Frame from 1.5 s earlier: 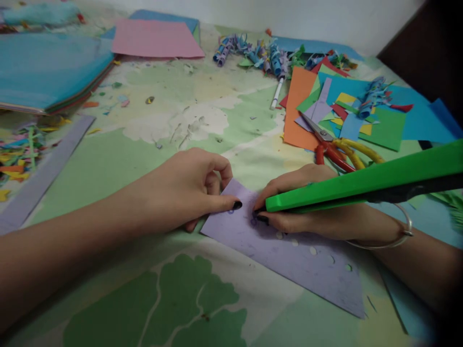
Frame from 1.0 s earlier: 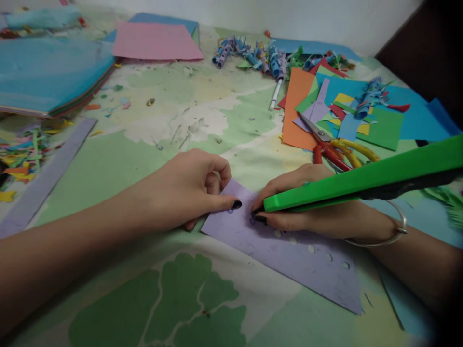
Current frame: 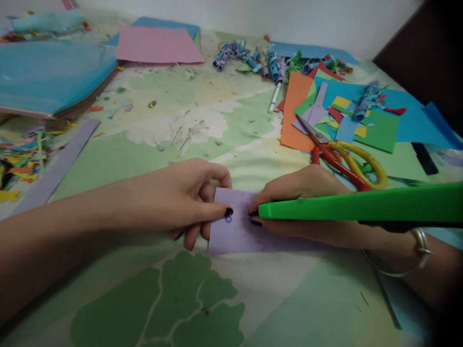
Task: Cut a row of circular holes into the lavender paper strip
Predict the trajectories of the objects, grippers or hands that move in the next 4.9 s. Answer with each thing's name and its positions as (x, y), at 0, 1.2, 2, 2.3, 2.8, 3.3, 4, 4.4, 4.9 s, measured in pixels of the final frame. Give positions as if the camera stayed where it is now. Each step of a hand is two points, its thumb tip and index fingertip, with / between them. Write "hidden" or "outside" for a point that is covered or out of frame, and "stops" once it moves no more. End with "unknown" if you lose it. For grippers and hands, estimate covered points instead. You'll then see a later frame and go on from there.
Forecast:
lavender paper strip with holes: (279, 231) (275, 232) (273, 233) (273, 233) (261, 230) (258, 230) (253, 210) (248, 210) (248, 210)
green utility knife: (362, 207) (364, 176) (361, 179) (359, 183) (367, 176) (358, 185) (377, 192) (369, 182) (362, 190)
left hand: (230, 215)/(226, 210) (241, 209)/(228, 205) (241, 206)/(229, 204) (239, 208)/(229, 204) (229, 224)/(215, 224) (237, 220)/(217, 221) (238, 236)/(214, 248) (235, 225)/(223, 227) (234, 226)/(213, 222)
right hand: (260, 220)/(252, 218) (262, 214)/(254, 212) (260, 214)/(255, 213) (259, 214)/(254, 214) (258, 219)/(251, 216) (258, 216)/(252, 215) (256, 221)/(246, 218) (251, 216)/(254, 219) (252, 215)/(257, 219)

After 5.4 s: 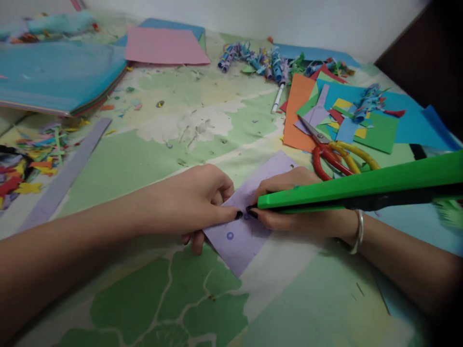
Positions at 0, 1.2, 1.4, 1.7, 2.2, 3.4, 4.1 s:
lavender paper strip with holes: (252, 204) (252, 205) (251, 205) (251, 195) (252, 191) (252, 196) (252, 195)
green utility knife: (360, 188) (359, 191) (359, 190) (373, 199) (373, 161) (362, 177) (361, 189)
left hand: (239, 220)/(223, 217) (239, 223)/(222, 229) (238, 222)/(222, 229) (249, 218)/(234, 221) (244, 215)/(218, 221) (245, 232)/(262, 183) (246, 232)/(262, 182)
right hand: (256, 208)/(262, 215) (256, 210)/(257, 216) (256, 209)/(258, 217) (257, 207)/(259, 211) (259, 203)/(263, 210) (263, 200)/(265, 205) (258, 200)/(262, 206)

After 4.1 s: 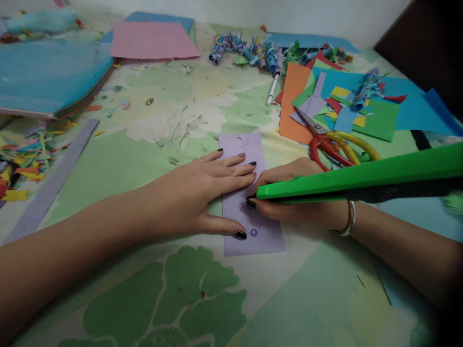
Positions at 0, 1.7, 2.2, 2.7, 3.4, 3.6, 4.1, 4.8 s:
lavender paper strip with holes: (247, 192) hidden hidden hidden (220, 205) stops
green utility knife: (360, 180) (355, 170) (358, 170) (371, 182) (363, 161) (360, 160) (361, 160) (356, 155)
right hand: (254, 197)/(258, 203) (256, 201)/(255, 202) stops

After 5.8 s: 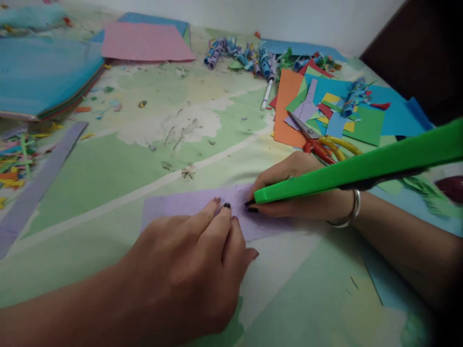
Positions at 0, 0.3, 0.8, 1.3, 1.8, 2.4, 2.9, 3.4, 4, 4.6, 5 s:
lavender paper strip with holes: (215, 214) (215, 218) (217, 215) (218, 214) (217, 216) (217, 217) (239, 249) stops
green utility knife: (357, 170) (358, 147) (352, 162) (350, 164) (349, 172) (355, 166) (365, 155) (359, 153) (355, 158) (349, 160) (351, 158)
left hand: (249, 243)/(244, 223) (248, 258)/(254, 248) (249, 240)/(252, 214) (250, 238)/(253, 213) (245, 238)/(249, 211) (249, 237)/(248, 210) (250, 238)/(248, 219) (243, 227)/(244, 211) (242, 230)/(244, 209) stops
right hand: (254, 208)/(252, 205) (251, 203)/(259, 206) (256, 202)/(263, 204) (256, 203)/(262, 205) (258, 203)/(263, 205) (259, 201)/(264, 205) (254, 199)/(259, 199) (255, 194)/(261, 198) (257, 194)/(264, 197) (259, 193)/(266, 198) (259, 193)/(267, 199)

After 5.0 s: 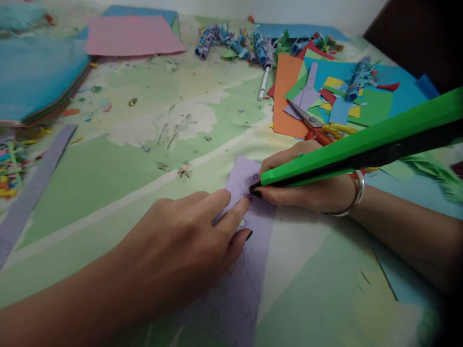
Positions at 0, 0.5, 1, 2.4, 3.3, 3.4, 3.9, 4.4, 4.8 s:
lavender paper strip with holes: (241, 248) (244, 238) (235, 247) (286, 210) hidden hidden hidden hidden hidden
green utility knife: (360, 146) (406, 163) (337, 192) hidden hidden hidden hidden hidden hidden
left hand: (242, 230)/(247, 204) (257, 245)/(231, 179) (223, 201)/(221, 193) (297, 136)/(273, 143) unknown
right hand: (260, 189)/(268, 195) (275, 132)/(279, 143) (285, 148)/(270, 134) (326, 173)/(297, 194) unknown

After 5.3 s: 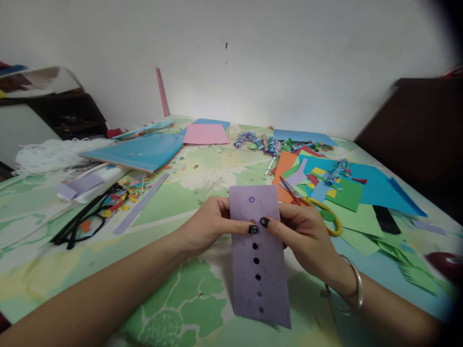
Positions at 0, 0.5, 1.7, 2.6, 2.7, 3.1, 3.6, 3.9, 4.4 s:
lavender paper strip with holes: (257, 252) (255, 251) (256, 250) (254, 255) (254, 255) (289, 187) (245, 208) (232, 203) (225, 194)
left hand: (259, 229)/(262, 221) (257, 229)/(258, 215) (258, 229)/(263, 222) (254, 217)/(259, 217) (254, 217)/(259, 215) (216, 172)/(224, 192) (250, 206)/(257, 205) (240, 200)/(254, 193) (223, 169)/(244, 187)
right hand: (263, 219)/(271, 237) (264, 219)/(263, 234) (265, 219)/(268, 235) (262, 222)/(265, 239) (262, 222)/(266, 239) (289, 208)/(281, 203) (275, 224)/(255, 209) (281, 217)/(263, 202) (307, 212)/(313, 204)

